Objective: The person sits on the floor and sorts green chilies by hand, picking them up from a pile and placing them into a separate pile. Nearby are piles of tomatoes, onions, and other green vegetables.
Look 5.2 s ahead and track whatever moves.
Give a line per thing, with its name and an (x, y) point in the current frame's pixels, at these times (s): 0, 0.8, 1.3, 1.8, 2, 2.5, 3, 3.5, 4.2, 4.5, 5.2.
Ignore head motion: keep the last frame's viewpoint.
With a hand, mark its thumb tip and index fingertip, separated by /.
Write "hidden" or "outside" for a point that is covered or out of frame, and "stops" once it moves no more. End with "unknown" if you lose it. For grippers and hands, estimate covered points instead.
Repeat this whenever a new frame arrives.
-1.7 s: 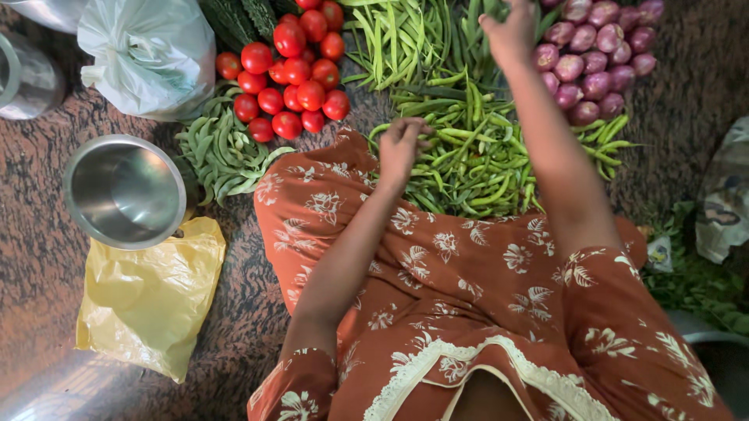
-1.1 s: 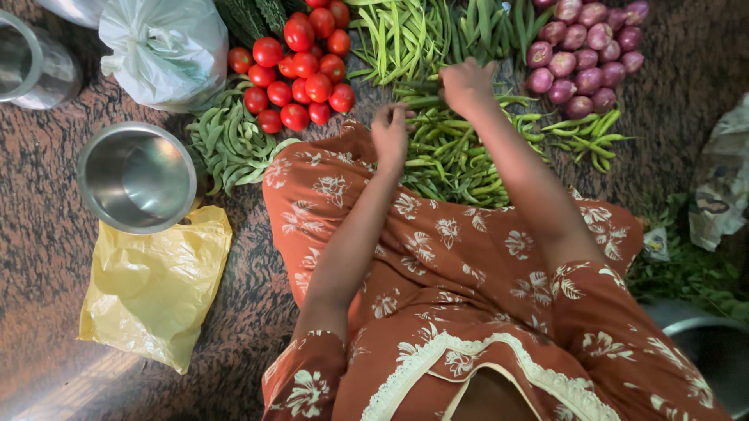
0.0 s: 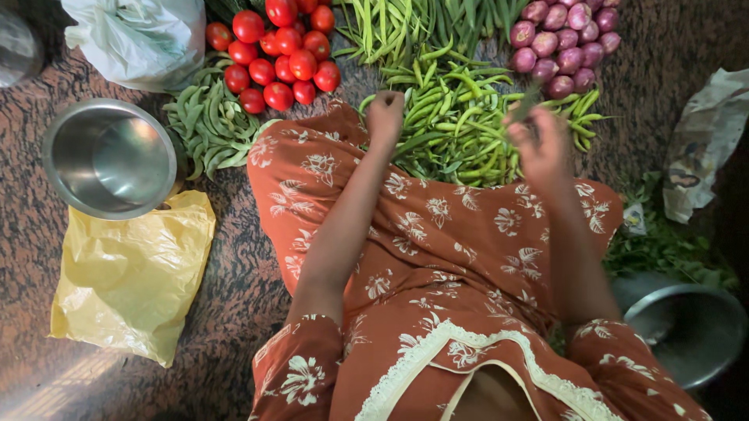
left hand: (400, 94)/(398, 95) (408, 99)/(404, 98) (406, 100)/(402, 98) (403, 96)/(400, 94) (403, 99)/(400, 97) (394, 93)/(394, 90) (382, 90)/(385, 82) (382, 93)/(386, 86) (416, 112)/(411, 110) (427, 138)/(423, 124) (450, 122)/(455, 112)
right hand: (512, 126)/(512, 119) outside (408, 35)/(421, 29) (413, 16)/(421, 13) outside (447, 37)/(445, 33) (409, 74)/(410, 59) (431, 100)/(432, 94) (476, 124)/(478, 118) (498, 125)/(493, 122) (482, 139)/(476, 129)

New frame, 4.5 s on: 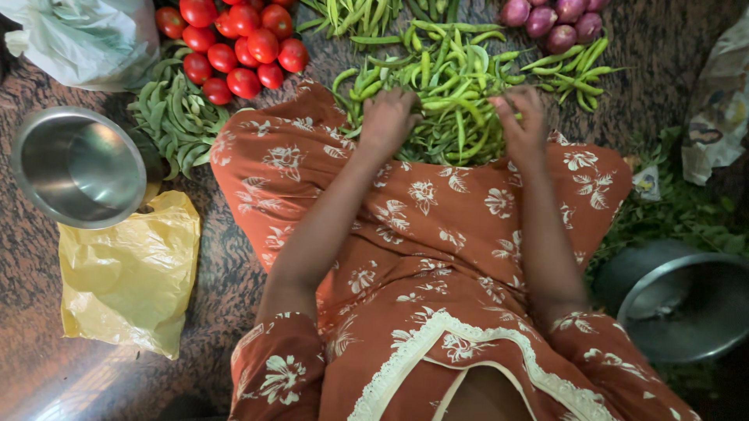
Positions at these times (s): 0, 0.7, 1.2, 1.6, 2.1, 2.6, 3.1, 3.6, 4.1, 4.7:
small bunch of green chilies: hidden hidden hidden hidden hidden (473, 119) (564, 70) hidden hidden hidden
left hand: (419, 120)/(413, 104) (441, 104)/(446, 91) (449, 124)/(454, 120) (381, 61)/(385, 57) (358, 81)/(347, 69) (453, 124)/(463, 102) (439, 95)/(432, 90) (416, 98)/(415, 93) (419, 102)/(417, 89) (427, 77)/(427, 77)
right hand: (497, 100)/(492, 97) (478, 121)/(472, 107) (477, 130)/(473, 134) (525, 110)/(521, 115) (460, 124)/(469, 111) (462, 130)/(471, 104) (543, 59)/(551, 56) (452, 106)/(443, 98) (474, 99)/(475, 90) (473, 101)/(481, 90)

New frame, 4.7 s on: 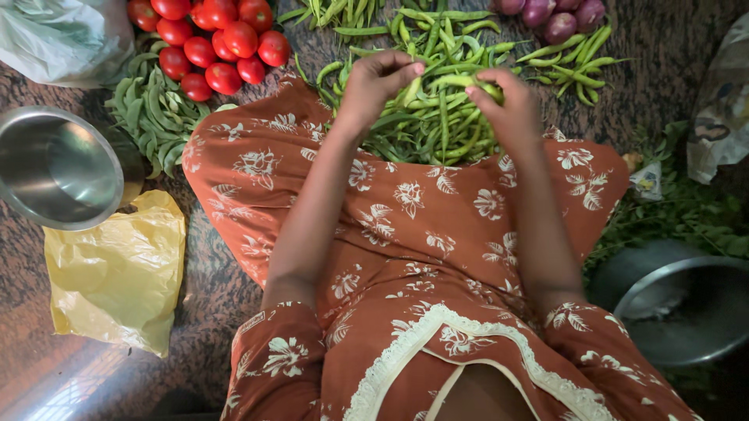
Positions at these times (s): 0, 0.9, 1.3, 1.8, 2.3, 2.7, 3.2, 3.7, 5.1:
handful of green chilies: (412, 90) (413, 82) (412, 105) (427, 93) (402, 93) (412, 107) (431, 105) (409, 94) (421, 109)
few green chilies: (477, 84) (524, 79) (478, 82) (454, 139) (459, 94) (477, 68) hidden hidden hidden
left hand: (418, 68)/(419, 68) (416, 67)/(422, 67) (418, 76)/(423, 75) (411, 63)/(438, 58) (401, 45)/(398, 57) (407, 48)/(424, 57) (433, 66)/(433, 57) (408, 47)/(409, 53) (425, 73)/(423, 65)
right hand: (468, 92)/(478, 78) (505, 73)/(512, 64) (467, 80)/(472, 75) (446, 132)/(446, 122) (449, 97)/(452, 85) (472, 45)/(474, 43) (423, 47)/(418, 35) (477, 44)/(488, 49) (441, 85)/(439, 80)

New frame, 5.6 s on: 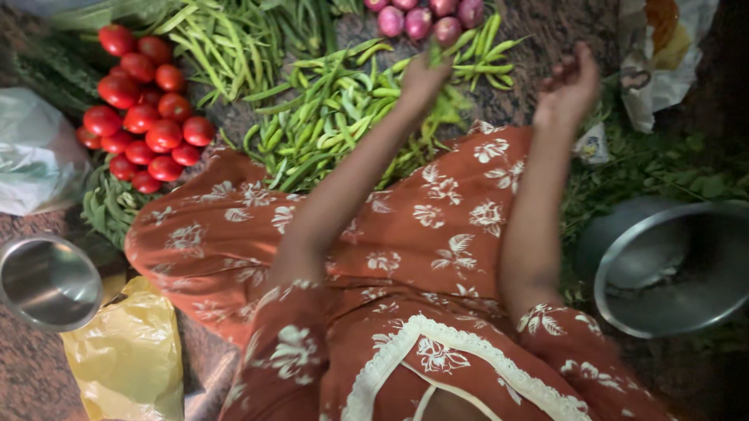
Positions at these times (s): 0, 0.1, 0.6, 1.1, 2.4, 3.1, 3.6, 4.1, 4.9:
handful of green chilies: (442, 99) (469, 83) (511, 47) (511, 47) hidden hidden hidden hidden hidden
light green chili: hidden hidden hidden hidden hidden hidden (435, 66) (433, 66) (505, 24)
left hand: (450, 64)/(447, 60) (479, 50)/(469, 40) (490, 52)/(481, 23) (469, 73)/(473, 33) (448, 108)/(445, 99) (445, 103)/(441, 91) (441, 100)/(439, 96) (443, 104)/(439, 94) (515, 41)/(505, 34)
right hand: (592, 50)/(585, 43) (582, 51)/(575, 43) (594, 37)/(583, 31) (604, 36)/(593, 28) (470, 85)/(471, 77) (478, 70)/(481, 68) (465, 90)/(461, 78) (459, 87)/(460, 83) (543, 36)/(561, 23)

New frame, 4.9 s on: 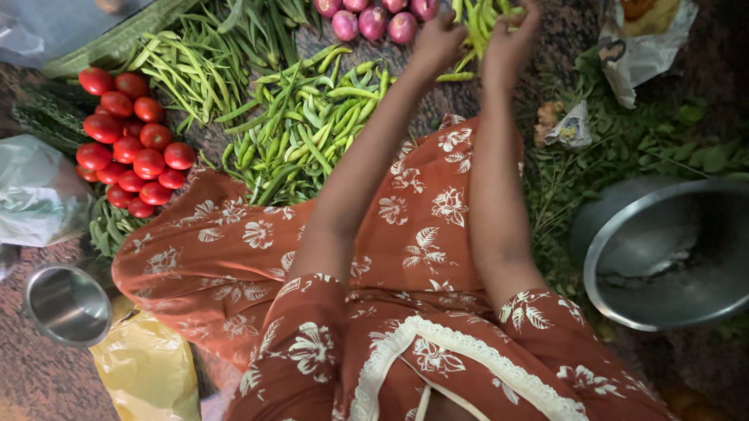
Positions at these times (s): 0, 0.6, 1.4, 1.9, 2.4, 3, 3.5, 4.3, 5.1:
left hand: (470, 28)/(462, 20) (470, 68)/(471, 49) (397, 69)/(384, 58) (464, 44)/(450, 17) (385, 46)/(385, 37) (487, 26)/outside (357, 89)/(356, 70) (293, 146)/(292, 141) (300, 149)/(290, 141)
right hand: (501, 15)/outside (476, 11)/(477, 2) (428, 83)/(428, 71) outside outside outside (399, 55)/(401, 50) (368, 88)/(349, 61) (395, 60)/(405, 58)

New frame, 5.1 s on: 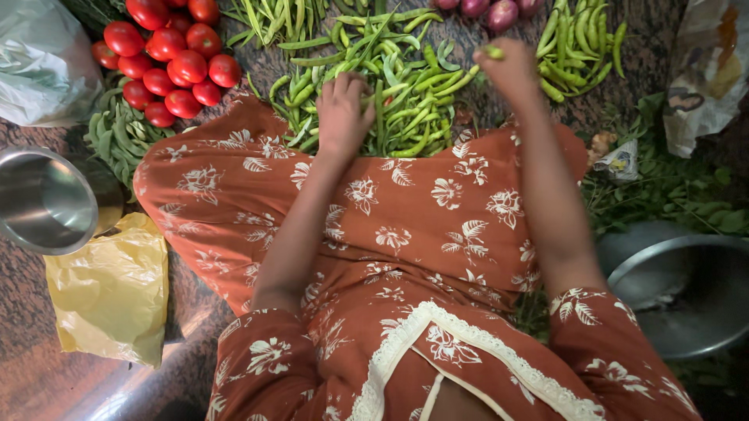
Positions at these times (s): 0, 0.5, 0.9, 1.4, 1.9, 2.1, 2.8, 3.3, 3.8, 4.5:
small bunch of green chilies: (489, 55) (483, 63) (482, 58) (478, 51) (477, 84) (529, 43) hidden hidden hidden hidden
green chili: hidden hidden hidden hidden hidden (477, 81) (477, 81) (487, 52) (443, 65) hidden
left hand: (371, 104)/(365, 92) (372, 94)/(367, 82) (364, 81)/(359, 66) (388, 84)/(390, 73) (455, 70)/(454, 73) (466, 75)/(468, 73) (342, 98)/(355, 104) (303, 92)/(313, 93) (317, 94)/(324, 93) (325, 97)/(332, 97)
right hand: (477, 58)/(483, 60) (467, 69)/(489, 70) (471, 58)/(490, 55) (473, 58)/(483, 43) (469, 80)/(464, 79) (531, 55)/(534, 40) (503, 55)/(509, 52) (478, 60)/(482, 51) (441, 72)/(444, 60) (443, 58)/(459, 78)

